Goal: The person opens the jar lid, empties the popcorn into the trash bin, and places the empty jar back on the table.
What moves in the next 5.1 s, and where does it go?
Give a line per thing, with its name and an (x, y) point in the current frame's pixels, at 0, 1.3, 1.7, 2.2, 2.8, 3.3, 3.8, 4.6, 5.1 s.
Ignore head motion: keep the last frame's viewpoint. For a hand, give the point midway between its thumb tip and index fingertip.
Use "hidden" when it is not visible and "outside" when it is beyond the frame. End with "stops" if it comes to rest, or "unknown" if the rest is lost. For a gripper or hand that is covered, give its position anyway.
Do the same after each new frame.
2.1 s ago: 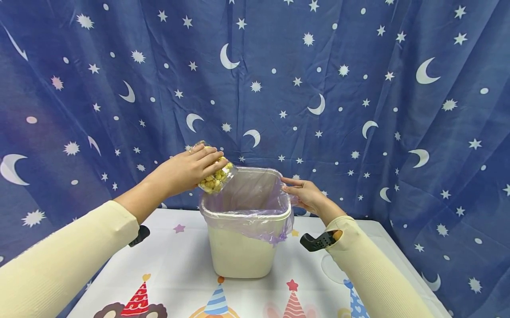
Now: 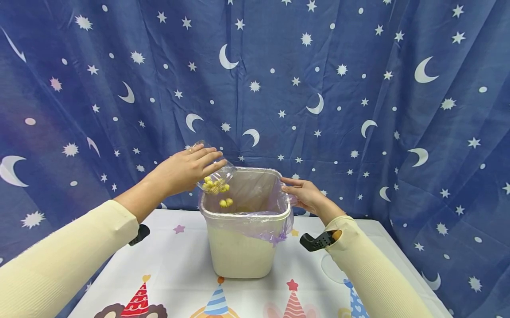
clear plastic jar: (212, 170) (219, 175) (219, 179) (216, 172) (204, 172) (187, 181) (184, 192) (183, 236) (198, 263)
left hand: (210, 167) (226, 180) (227, 184) (221, 175) (199, 171) (181, 177) (178, 191) (177, 235) (191, 261)

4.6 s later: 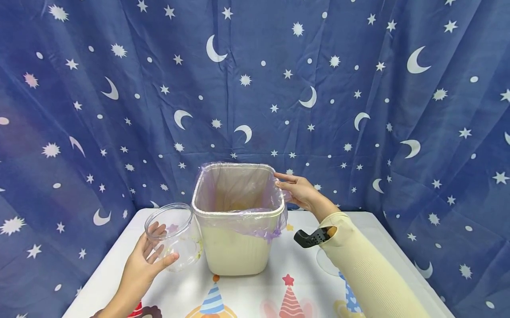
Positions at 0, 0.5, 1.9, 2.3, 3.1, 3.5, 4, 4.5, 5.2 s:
clear plastic jar: (175, 238) (190, 265) (245, 289) (258, 294) (267, 300) stops
left hand: (168, 237) (184, 264) (237, 293) (247, 297) (257, 302) stops
right hand: (274, 179) (274, 179) (274, 178) (274, 178) (274, 178) (286, 179) (297, 223) (282, 274) (278, 291)

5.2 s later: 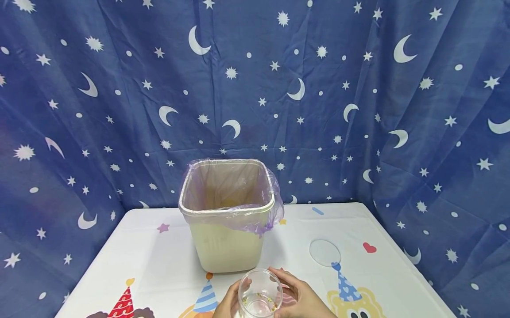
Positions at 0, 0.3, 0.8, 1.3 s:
clear plastic jar: (260, 296) (266, 291) (287, 273) (299, 256)
left hand: (249, 299) (257, 295) (279, 273) (293, 255)
right hand: (270, 287) (276, 281) (297, 259) (309, 242)

